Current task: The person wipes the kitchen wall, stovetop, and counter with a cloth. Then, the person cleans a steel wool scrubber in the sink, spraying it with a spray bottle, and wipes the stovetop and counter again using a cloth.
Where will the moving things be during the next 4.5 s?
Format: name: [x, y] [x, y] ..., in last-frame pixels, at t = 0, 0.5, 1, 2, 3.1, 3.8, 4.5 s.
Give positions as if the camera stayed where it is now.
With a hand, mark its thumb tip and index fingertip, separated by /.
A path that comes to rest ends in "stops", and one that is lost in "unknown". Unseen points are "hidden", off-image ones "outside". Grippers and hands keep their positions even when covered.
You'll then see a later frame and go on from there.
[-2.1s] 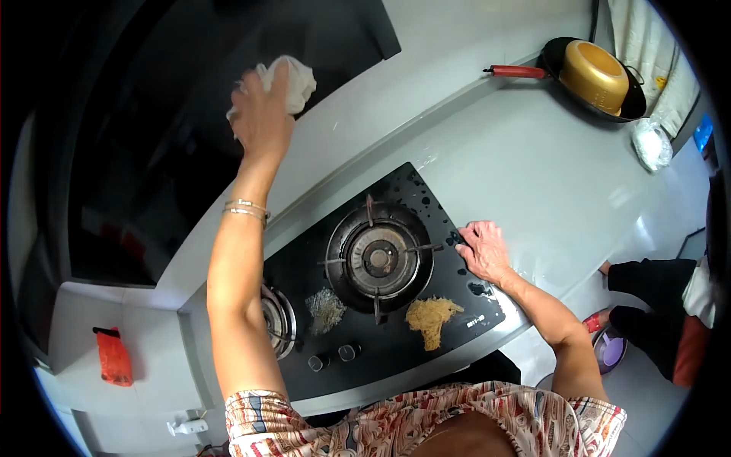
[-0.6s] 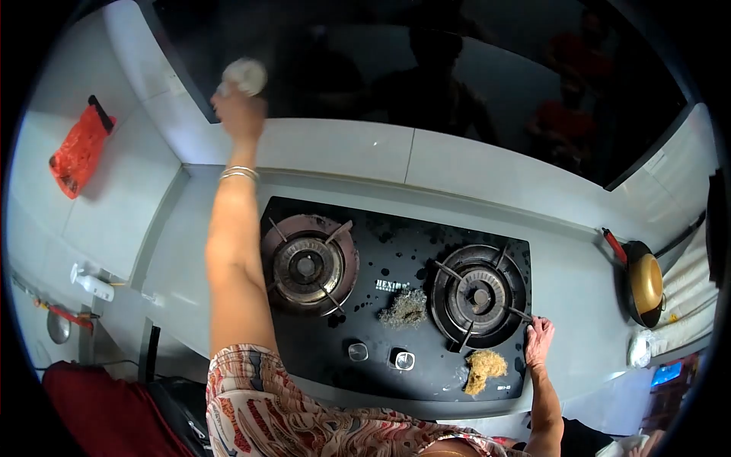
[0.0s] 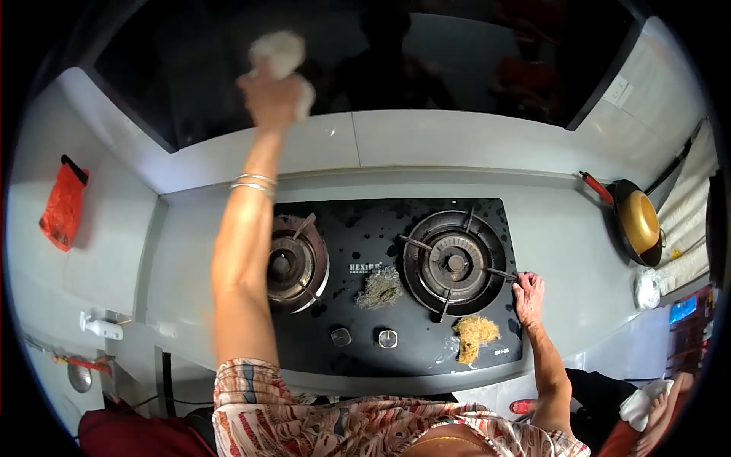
white cloth: [281, 63] [498, 97] [234, 61] [407, 18] [162, 69] outside [584, 41]
left hand: [288, 80]/[268, 55] [477, 111]/[501, 79] [229, 90]/[217, 49] [405, 48]/outside [165, 73]/[161, 78] outside [577, 46]/[588, 17]

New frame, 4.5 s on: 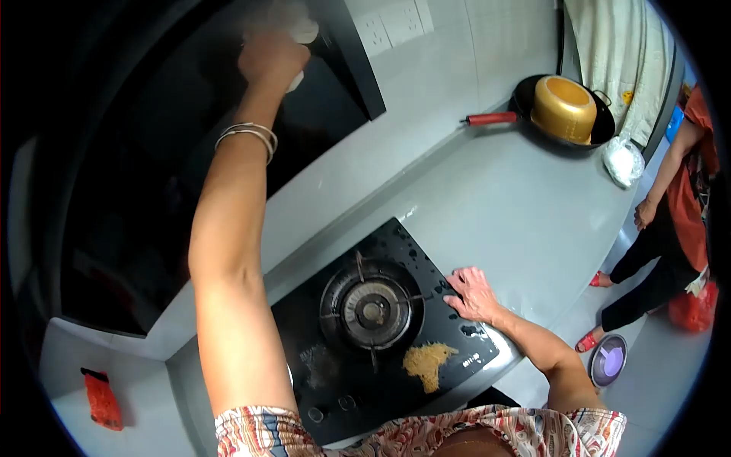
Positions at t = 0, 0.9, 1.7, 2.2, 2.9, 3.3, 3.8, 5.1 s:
white cloth: [295, 32] [319, 158] [184, 299] [274, 199] [323, 160] [174, 250] [158, 338] [183, 166]
left hand: [290, 48]/[277, 7] [326, 164]/[347, 146] [183, 310]/[183, 289] [281, 209]/[284, 187] [311, 164]/[328, 152] [171, 266]/[164, 243] [161, 339]/[146, 338] [210, 183]/[169, 163]

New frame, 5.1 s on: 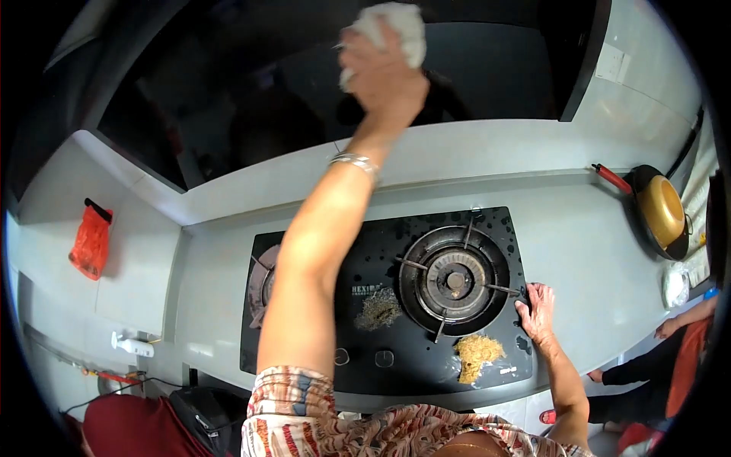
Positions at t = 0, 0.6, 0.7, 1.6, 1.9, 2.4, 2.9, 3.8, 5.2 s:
white cloth: [391, 34] [546, 98] [543, 112] [192, 189] [215, 173] [350, 120] [511, 103] [526, 285] [522, 399]
left hand: [406, 69]/[378, 21] [543, 125]/[555, 92] [527, 135]/[540, 96] [176, 188]/[184, 174] [202, 170]/[207, 157] [357, 125]/[337, 131] [538, 109]/[503, 102] [473, 308]/[523, 255] [535, 413]/[534, 396]
right hand: [518, 306]/[529, 285] [521, 306]/[530, 286] [521, 306]/[529, 287] [518, 302]/[527, 284] [518, 303]/[528, 285] [521, 305]/[529, 286] [559, 320]/[565, 300] [560, 319]/[567, 303] [531, 399]/[517, 385]

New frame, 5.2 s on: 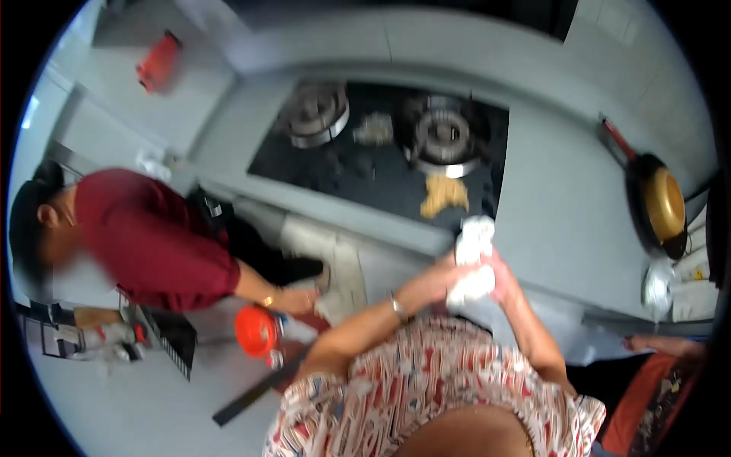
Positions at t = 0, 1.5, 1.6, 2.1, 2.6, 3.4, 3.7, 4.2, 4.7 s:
white cloth: [473, 260] [503, 214] stops
left hand: [479, 266]/[484, 253] [362, 296]/[363, 291] [361, 300]/[362, 295] [379, 280]/[383, 279] [369, 266]/[373, 265] [290, 301]/[282, 306] [294, 334]/[293, 332] [304, 197]/[293, 193] [365, 132]/[361, 114]
right hand: [479, 252]/[471, 237] [431, 267]/[424, 261] [430, 267]/[423, 260] [392, 270]/[379, 262] [432, 233]/[422, 222] [436, 216]/[431, 207] [439, 215]/[437, 210] [437, 214]/[429, 203] [450, 213]/[441, 197]

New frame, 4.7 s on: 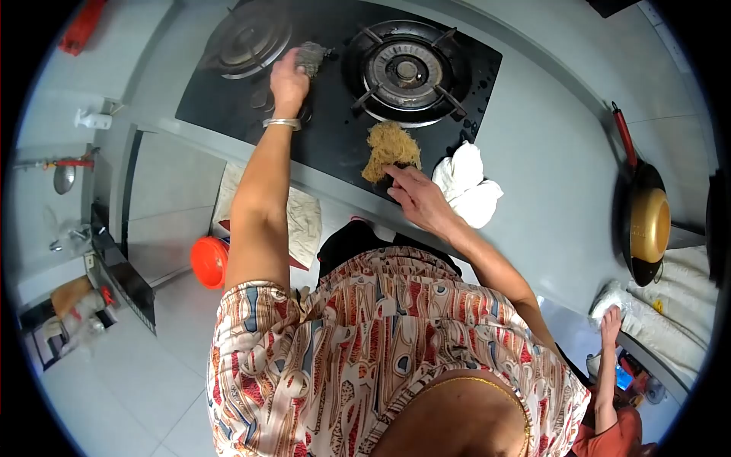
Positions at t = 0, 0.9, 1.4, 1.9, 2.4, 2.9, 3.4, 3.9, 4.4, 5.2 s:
steel wool scrubber: [308, 59] [195, 212] [141, 226] [96, 185] [124, 181] [116, 204] [124, 181] [114, 188] [126, 191] [139, 198]
left hand: [302, 67]/[298, 44] [191, 223]/[197, 213] [141, 235]/[146, 230] [108, 211]/[111, 207] [123, 199]/[128, 199] [114, 209]/[116, 200] [115, 198]/[118, 198] [109, 205]/[109, 205] stops
right hand: [396, 191]/[387, 170] [219, 219]/[222, 206] [140, 217]/[141, 218] [92, 181]/[93, 182] [124, 184]/[125, 181] [108, 203]/[111, 201] [125, 183]/[124, 180] [107, 194]/[112, 188] [122, 191]/[124, 193] [129, 189]/[127, 189]

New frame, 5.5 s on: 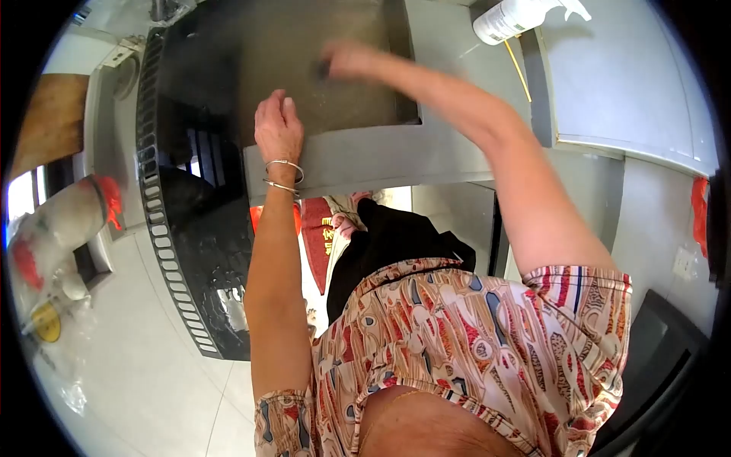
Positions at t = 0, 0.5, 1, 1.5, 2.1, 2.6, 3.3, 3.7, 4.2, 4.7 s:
steel wool scrubber: [326, 69] [327, 51] [321, 64] [302, 47] [290, 87] [236, 50] [256, 14] [262, 2] outside outside
white spray bottle: [516, 16] [516, 16] [516, 16] [516, 16] [516, 16] [516, 16] outside outside outside outside
left hand: [288, 101]/[283, 92] [287, 101]/[283, 92] [295, 100]/[292, 94] [274, 91]/[274, 79] [246, 89]/[277, 67] [220, 54]/[241, 49] [239, 18]/[252, 19] [226, 2]/outside outside outside
right hand: [325, 93]/[316, 84] [329, 41]/[320, 40] [320, 69]/[313, 56] [316, 37]/[293, 38] [268, 47]/[259, 41] [211, 25]/[215, 27] outside outside outside outside

